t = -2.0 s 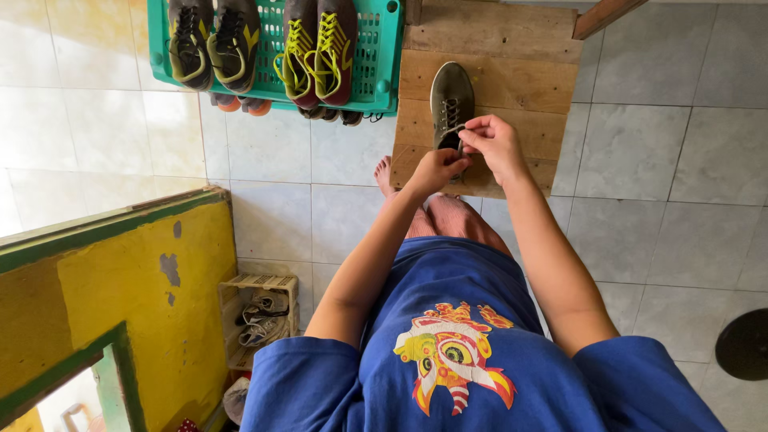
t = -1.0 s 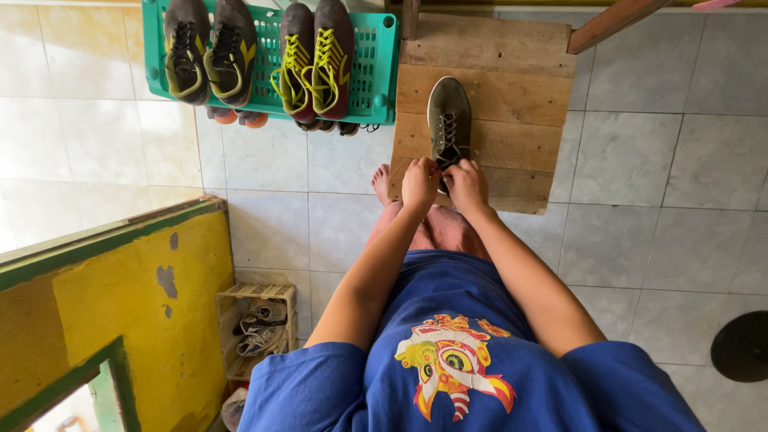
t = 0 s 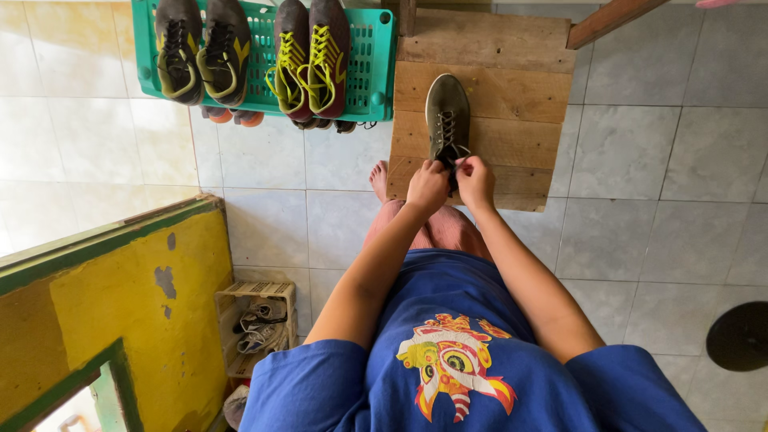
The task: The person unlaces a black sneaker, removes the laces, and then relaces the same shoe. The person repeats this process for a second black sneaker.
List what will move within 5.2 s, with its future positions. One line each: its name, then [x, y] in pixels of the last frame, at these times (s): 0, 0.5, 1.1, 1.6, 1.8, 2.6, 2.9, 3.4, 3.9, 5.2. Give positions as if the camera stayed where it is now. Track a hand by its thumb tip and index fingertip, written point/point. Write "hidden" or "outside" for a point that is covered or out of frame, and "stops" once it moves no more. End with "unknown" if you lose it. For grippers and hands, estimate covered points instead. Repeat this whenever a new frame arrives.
olive green laced sneaker: [448, 126] [439, 130] [436, 130] [413, 156] [363, 175] [258, 165] [275, 151] [295, 141] [307, 137] [307, 137]
left hand: [448, 183]/[447, 179] [436, 176]/[424, 173] [435, 178]/[429, 174] [414, 194]/[411, 184] [371, 213]/[369, 194] [289, 193]/[294, 188] [298, 163]/[301, 149] [318, 135]/[322, 140] [304, 164]/[306, 157] [317, 153]/[312, 137]
right hand: [460, 168]/[461, 161] [452, 172]/[455, 169] [444, 173]/[446, 171] [423, 180]/[433, 176] [390, 195]/[406, 182] [300, 191]/[318, 180] [316, 161]/[330, 153] [326, 135]/[335, 133] [320, 157]/[328, 148] [312, 144]/[312, 134]

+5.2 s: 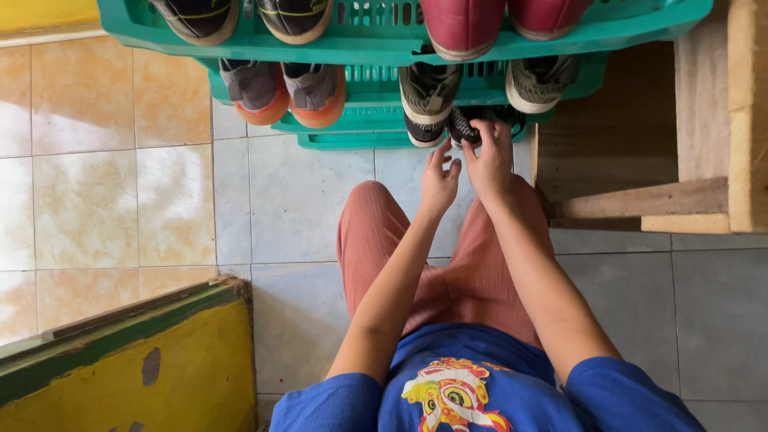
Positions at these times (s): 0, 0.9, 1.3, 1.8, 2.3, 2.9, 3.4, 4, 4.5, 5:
black sneaker with striped heel: [463, 126] [463, 126] [463, 126] [463, 126] [463, 126] [463, 126] [449, 129] [467, 161] [510, 143] outside
black shoelace: [509, 120] [508, 128] [495, 140] [447, 190] [453, 168] [464, 182] [453, 160] [494, 202] [551, 192] [634, 178]
left hand: [457, 161]/[448, 137] [494, 128]/[506, 134] [483, 152]/[494, 159] [438, 183]/[442, 197] [434, 153]/[445, 164] [456, 173]/[465, 183] [439, 150]/[436, 145] [459, 191]/[440, 173] [494, 188]/[465, 171] [757, 73]/[665, 51]
right hand: [463, 140]/[472, 118] [518, 153]/[516, 153] [507, 112]/[508, 109] [517, 74]/[519, 71] [488, 167]/[459, 167] [472, 176]/[466, 178] [455, 125]/[480, 117] [480, 210]/[492, 192] [513, 217]/[532, 197] [759, 131]/outside

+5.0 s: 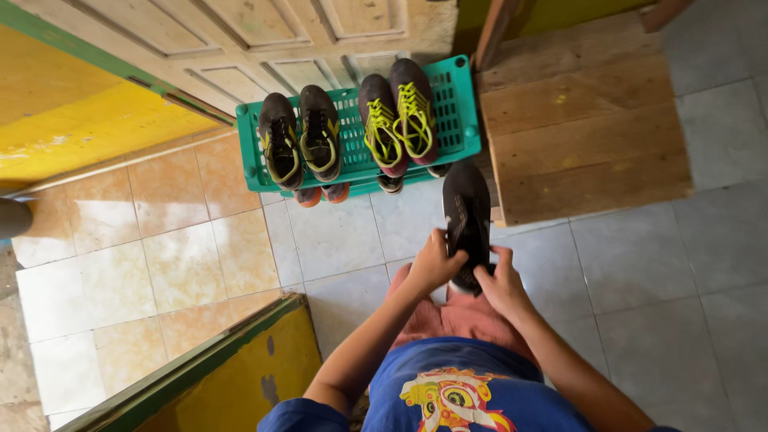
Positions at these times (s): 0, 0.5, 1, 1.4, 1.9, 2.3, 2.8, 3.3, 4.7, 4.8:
black sneaker with striped heel: [467, 224] [503, 194] [470, 192] [493, 187] [493, 187] [493, 187] [493, 187] [493, 187] [476, 188] [477, 189]
black shoelace: [471, 266] [509, 264] [566, 186] [550, 195] [539, 195] [557, 188] [546, 197] [515, 219] [511, 228] [512, 229]
left hand: [463, 251]/[444, 232] [496, 221]/[475, 205] [463, 218]/[449, 205] [533, 222]/[523, 196] [516, 205]/[516, 200] [540, 180]/[534, 176] [508, 171]/[507, 164] [495, 194]/[488, 194] [474, 188]/[472, 180] [474, 187]/[471, 181]
right hand: [478, 266]/[494, 246] [511, 234]/[529, 217] [571, 182]/[564, 171] [574, 176]/[563, 162] [568, 195]/[565, 179] [575, 180]/[572, 180] [551, 181]/[557, 151] [505, 194]/[505, 190] [482, 180]/[483, 179] [483, 184]/[485, 181]

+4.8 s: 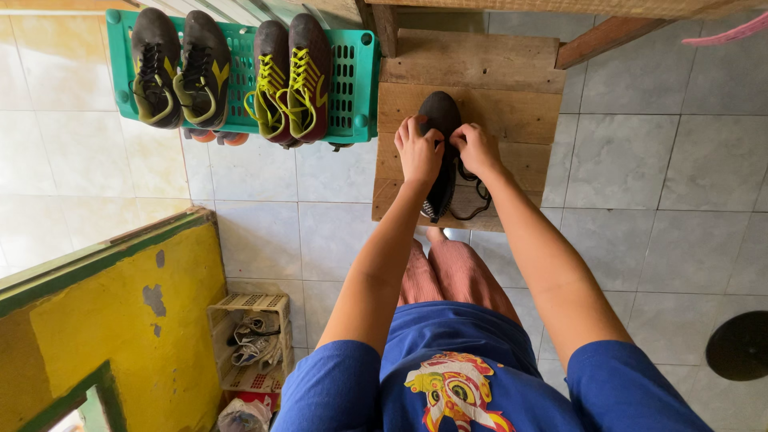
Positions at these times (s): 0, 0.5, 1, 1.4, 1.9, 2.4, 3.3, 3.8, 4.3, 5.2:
black shoelace: [473, 192] [473, 192] [472, 194] [475, 190] [475, 187] [488, 173] [489, 170] [488, 160] [486, 158] [483, 150]
left hand: [442, 146]/[440, 139] [442, 146]/[439, 137] [437, 142]/[433, 133] [430, 134]/[426, 131] [435, 131]/[429, 127] [430, 146]/[424, 135] [418, 130]/[411, 134] [426, 129]/[421, 134] [417, 144]/[413, 123] [419, 142]/[413, 144]
right hand: [454, 140]/[456, 137] [455, 142]/[457, 135] [457, 143]/[442, 130] [455, 136]/[443, 128] [443, 129]/[444, 126] [440, 140]/[444, 142] [442, 153]/[453, 141] [450, 168]/[458, 157] [451, 167]/[459, 162] [455, 167]/[462, 164]

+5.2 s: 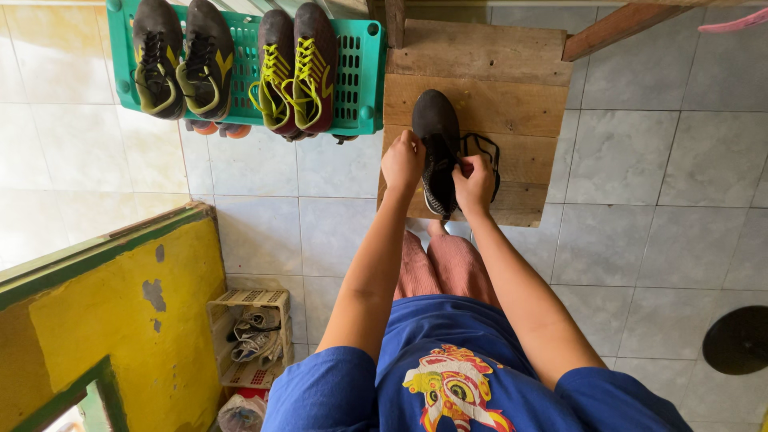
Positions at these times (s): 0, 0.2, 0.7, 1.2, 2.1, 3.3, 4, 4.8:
black sneaker with striped heel: [438, 152] [435, 155] [439, 152] [443, 151] [445, 151] [439, 170] stops
black shoelace: [484, 149] [473, 148] [471, 147] [470, 143] [472, 137] [471, 156] [473, 138] [477, 130]
left hand: [419, 141]/[413, 143] [399, 146]/[393, 149] [420, 140]/[416, 138] [401, 148]/[397, 135] [395, 142]/[388, 142] [389, 151]/[390, 149] [416, 142]/[409, 139] [427, 137]/[421, 137]
right hand: [456, 165]/[463, 163] [457, 166]/[463, 163] [457, 166]/[464, 164] [459, 165]/[466, 164] [460, 163]/[467, 161] [475, 183]/[481, 177] [450, 150]/[456, 151] [453, 153]/[457, 154]

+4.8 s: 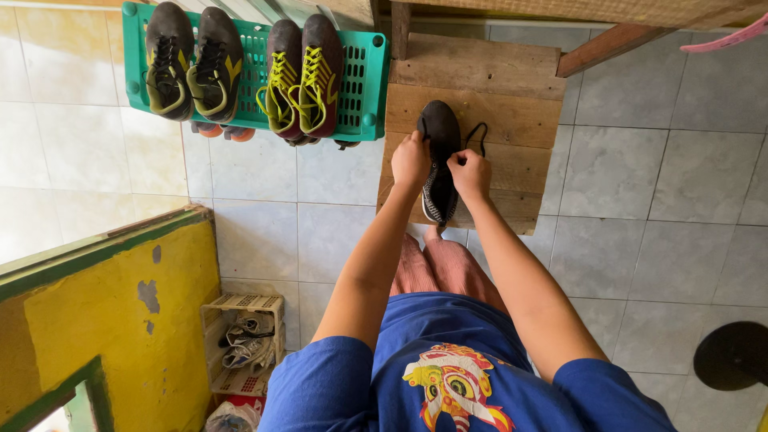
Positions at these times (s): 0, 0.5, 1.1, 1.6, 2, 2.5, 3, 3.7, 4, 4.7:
black sneaker with striped heel: [439, 162] [447, 189] [447, 189] [447, 189] [447, 189] [447, 189] [447, 189] [447, 189] [447, 168] [448, 165]
black shoelace: [475, 134] [476, 139] [505, 187] [492, 171] [475, 173] [480, 164] [482, 163] [497, 163] [531, 195] [531, 178]
left hand: [427, 140]/[422, 140] [405, 133]/[406, 125] [486, 177]/[495, 169] [489, 174]/[492, 156] [484, 173]/[484, 159] [490, 166]/[492, 152] [491, 164]/[492, 152] [488, 166]/[485, 151] [429, 154]/[424, 140] [440, 145]/[436, 144]
right hand: [452, 156]/[456, 157] [481, 151]/[485, 139] [528, 171]/[525, 163] [501, 162]/[502, 156] [496, 161]/[497, 155] [504, 153]/[505, 145] [504, 150]/[507, 146] [532, 143]/[529, 141] [628, 153]/[615, 155] [630, 149]/[614, 149]

